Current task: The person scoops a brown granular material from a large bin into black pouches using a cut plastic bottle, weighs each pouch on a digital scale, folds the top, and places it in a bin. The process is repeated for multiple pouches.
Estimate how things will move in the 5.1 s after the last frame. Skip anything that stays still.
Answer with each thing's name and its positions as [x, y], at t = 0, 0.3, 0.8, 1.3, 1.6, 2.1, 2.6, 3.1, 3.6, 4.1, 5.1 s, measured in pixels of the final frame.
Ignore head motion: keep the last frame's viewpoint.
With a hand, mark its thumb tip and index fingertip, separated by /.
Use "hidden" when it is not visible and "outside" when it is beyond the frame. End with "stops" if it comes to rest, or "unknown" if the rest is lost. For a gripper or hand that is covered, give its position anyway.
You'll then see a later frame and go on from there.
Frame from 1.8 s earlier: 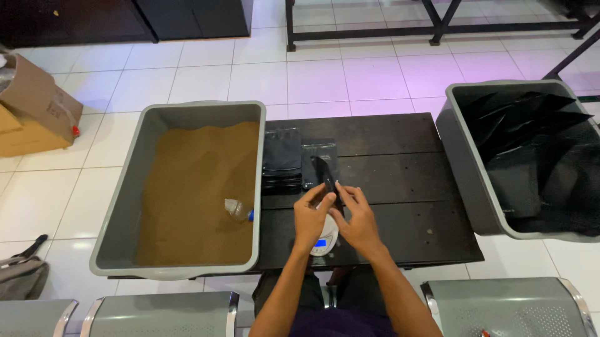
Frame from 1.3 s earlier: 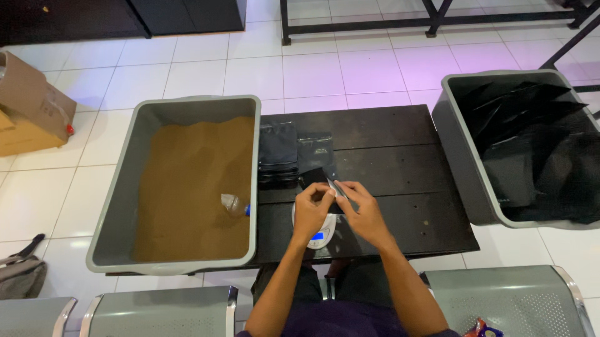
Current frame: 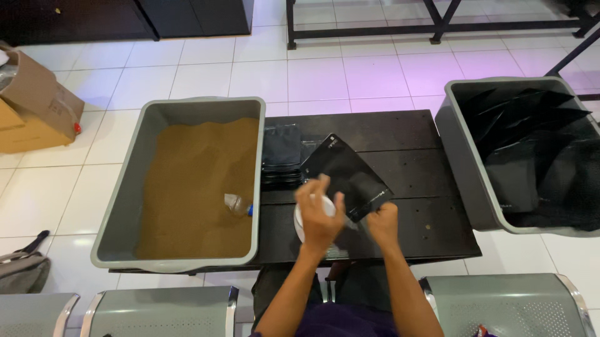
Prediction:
black pouch: [347, 177] [341, 187] [348, 196] [336, 192] [273, 182] [144, 201] [143, 199] [149, 195] [170, 189] [189, 187] [152, 194]
cut plastic bottle scoop with blue cap: [237, 204] [237, 204] [237, 204] [237, 204] [237, 204] [236, 207] [221, 201] [223, 206] [219, 154] [184, 164] hidden
left hand: [337, 193]/[327, 177] [307, 174]/[298, 163] [306, 181]/[309, 184] [328, 207]/[313, 171] [291, 199]/[270, 163] [170, 192]/[111, 197] [170, 194]/[116, 197] [174, 193]/[116, 193] [197, 197]/[143, 186] [211, 203]/[164, 182] [178, 193]/[125, 193]
right hand: [370, 208]/[368, 217] [364, 216]/[363, 226] [369, 217]/[371, 202] [361, 209]/[368, 197] [285, 199]/[298, 172] [239, 219]/[237, 198] [224, 206]/[223, 192] [226, 215]/[219, 209] [213, 138]/[221, 147] [179, 158]/[181, 150] [216, 176]/[216, 176]

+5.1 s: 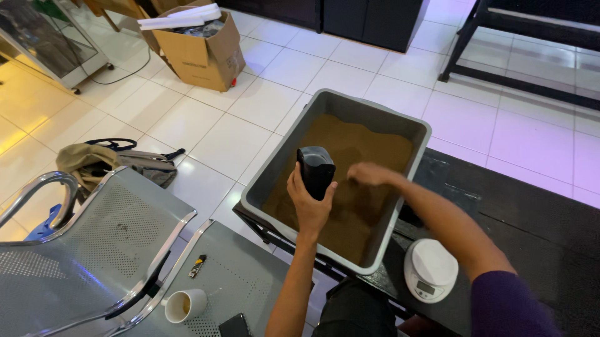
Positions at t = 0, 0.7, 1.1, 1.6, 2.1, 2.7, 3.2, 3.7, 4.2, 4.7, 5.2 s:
black pouch: [316, 174] [339, 182] [318, 173] [315, 171] [337, 180] [324, 175] [320, 172] [318, 171] [350, 185] [322, 172] [323, 172]
cut plastic bottle scoop with blue cap: hidden [347, 159] [353, 152] [353, 194] [372, 140] [355, 137] [341, 205] [365, 176] [373, 160] [354, 196] [360, 186]
left hand: [336, 184]/[296, 163] [352, 201]/[325, 166] [337, 185]/[300, 162] [334, 182]/[297, 160] [349, 200]/[322, 165] [341, 188]/[309, 162] [335, 184]/[305, 161] [337, 182]/[301, 162] [360, 204]/[336, 170] [339, 184]/[304, 163] [340, 184]/[306, 162]
right hand: [349, 177]/[347, 177] [346, 151]/[351, 145] [354, 148]/[361, 142] [350, 198]/[358, 197] [379, 119]/[380, 134] [360, 130]/[363, 123] [337, 204]/[344, 207] [362, 160]/[358, 168] [382, 141]/[380, 144] [361, 183]/[356, 176] [353, 175]/[354, 177]

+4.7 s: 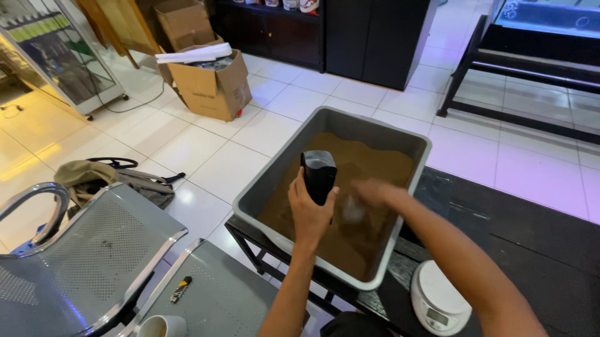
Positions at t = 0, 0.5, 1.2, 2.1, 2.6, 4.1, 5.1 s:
black pouch: [319, 177] [320, 177] [345, 193] [325, 176] [339, 182] [498, 243] [477, 269]
cut plastic bottle scoop with blue cap: [353, 208] [362, 199] [358, 162] [354, 233] [383, 148] [343, 220] [343, 220]
left hand: [337, 190]/[301, 168] [338, 189]/[302, 167] [358, 209]/[334, 174] [341, 189]/[309, 166] [352, 201]/[325, 170] [483, 244]/[480, 216] [455, 263]/[459, 254]
right hand: [361, 199]/[356, 192] [353, 190]/[354, 193] [362, 137]/[372, 146] [353, 231]/[355, 231] [395, 126]/[394, 144] [504, 266]/[505, 264] [493, 294]/[497, 291]

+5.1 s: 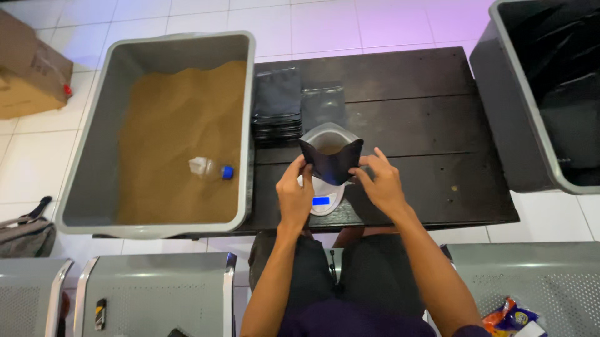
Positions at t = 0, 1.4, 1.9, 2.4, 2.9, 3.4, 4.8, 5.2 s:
black pouch: [331, 157] [321, 160] [325, 168] [293, 162] [262, 163] [249, 169] [301, 168] [317, 172]
left hand: [308, 165]/[306, 155] [277, 193]/[280, 185] [297, 185]/[295, 170] [279, 174]/[283, 176] [274, 178]/[269, 176] [269, 178]/[268, 175] [286, 175]/[286, 170] [272, 183]/[273, 169]
right hand: [352, 170]/[354, 166] [348, 180]/[348, 173] [339, 180]/[341, 168] [310, 200]/[331, 157] [286, 189]/[296, 142] [278, 187]/[274, 142] [328, 172]/[328, 171] [345, 180]/[352, 161]

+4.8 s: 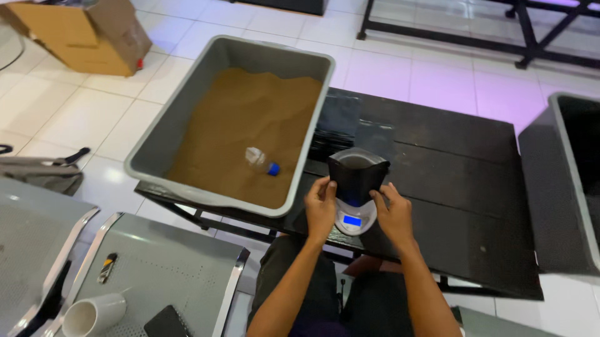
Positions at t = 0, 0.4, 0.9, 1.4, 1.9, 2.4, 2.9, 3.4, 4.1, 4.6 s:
black pouch: [356, 178] [371, 184] [371, 184] [371, 184] [373, 183] [431, 208] [450, 223] [443, 229] stops
left hand: [333, 183]/[334, 179] [319, 185]/[321, 174] [323, 182]/[326, 175] [324, 187]/[327, 179] [346, 192]/[344, 177] [401, 205]/[400, 204] [434, 235]/[434, 196] [434, 223]/[437, 210] [447, 221]/[447, 217] [437, 219]/[450, 210]
right hand: [372, 192]/[372, 191] [385, 205]/[396, 189] [386, 199]/[388, 189] [390, 203]/[388, 197] [387, 201]/[390, 191] [436, 217]/[436, 216] [436, 236]/[463, 210] [446, 231]/[452, 233] [445, 220]/[450, 219] [460, 227]/[457, 223]

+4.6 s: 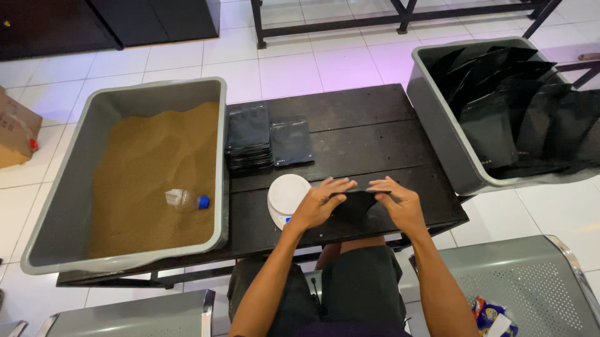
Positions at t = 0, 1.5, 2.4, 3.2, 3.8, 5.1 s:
black pouch: [354, 203] [494, 133] stops
black pouch: [292, 142] [292, 142] [292, 142] [304, 119] [311, 185] [296, 220]
left hand: [347, 196]/[355, 184] [503, 164]/[491, 149] [269, 165]/[269, 156] [252, 182]/[250, 172] [276, 192]/[273, 191] [315, 234]/[311, 240]
right hand: [372, 194]/[369, 191] [488, 161]/[504, 135] [315, 161]/[312, 143] [330, 129]/[323, 130] [371, 175]/[373, 165] [333, 224]/[336, 218]

